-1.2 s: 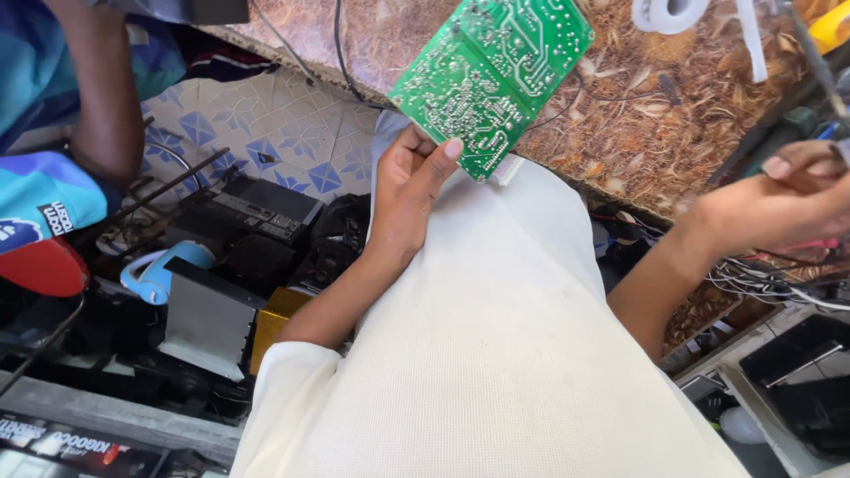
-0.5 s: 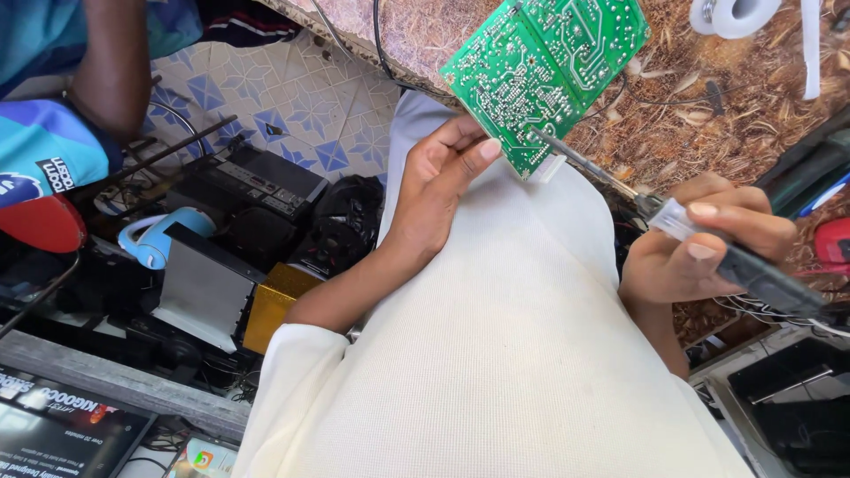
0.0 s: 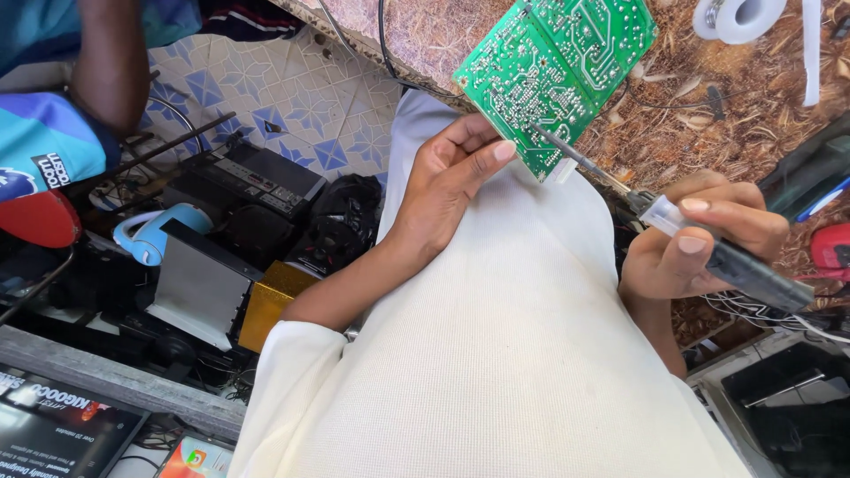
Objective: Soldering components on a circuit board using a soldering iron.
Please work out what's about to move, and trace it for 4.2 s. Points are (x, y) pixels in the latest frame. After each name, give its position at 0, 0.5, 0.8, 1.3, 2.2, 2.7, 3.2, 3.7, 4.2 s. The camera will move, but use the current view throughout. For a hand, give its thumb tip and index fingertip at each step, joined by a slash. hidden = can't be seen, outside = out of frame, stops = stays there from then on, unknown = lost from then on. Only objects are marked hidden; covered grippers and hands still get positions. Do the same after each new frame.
green circuit board: (555, 73) (554, 72) (552, 72) (553, 72) (565, 62) (574, 57) (591, 64) stops
soldering iron: (671, 220) (678, 215) (673, 212) (671, 211) outside outside (766, 245) (714, 227) (711, 222)
left hand: (505, 149)/(512, 128) (508, 149)/(508, 128) (508, 150)/(508, 127) (509, 151)/(511, 125) (518, 150)/(513, 131) (528, 153)/(523, 132) (552, 165)/(554, 129) stops
right hand: (699, 235)/(706, 214) (704, 227)/(723, 207) (699, 223)/(719, 201) (696, 223)/(716, 202) outside outside (786, 256)/(806, 247) (739, 222)/(751, 228) (737, 219)/(752, 230)

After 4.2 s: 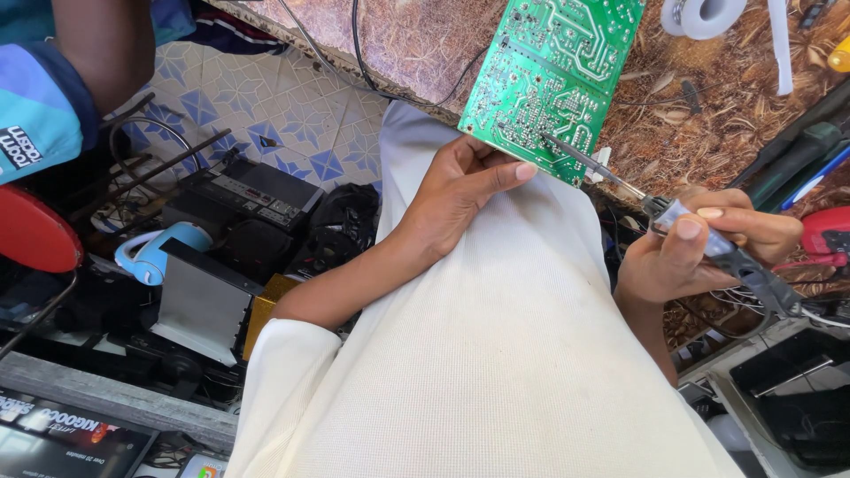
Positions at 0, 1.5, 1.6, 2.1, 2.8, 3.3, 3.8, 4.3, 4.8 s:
soldering iron: (675, 219) (769, 210) (759, 202) (730, 195) (718, 173) (723, 164) (717, 163) stops
right hand: (697, 216)/(715, 225) (798, 255)/(808, 223) (796, 235)/(796, 220) (749, 228)/(760, 215) (740, 203)/(758, 203) (752, 196)/(763, 190) (759, 183)/(755, 176) (748, 197)/(754, 193) (745, 198)/(756, 192)

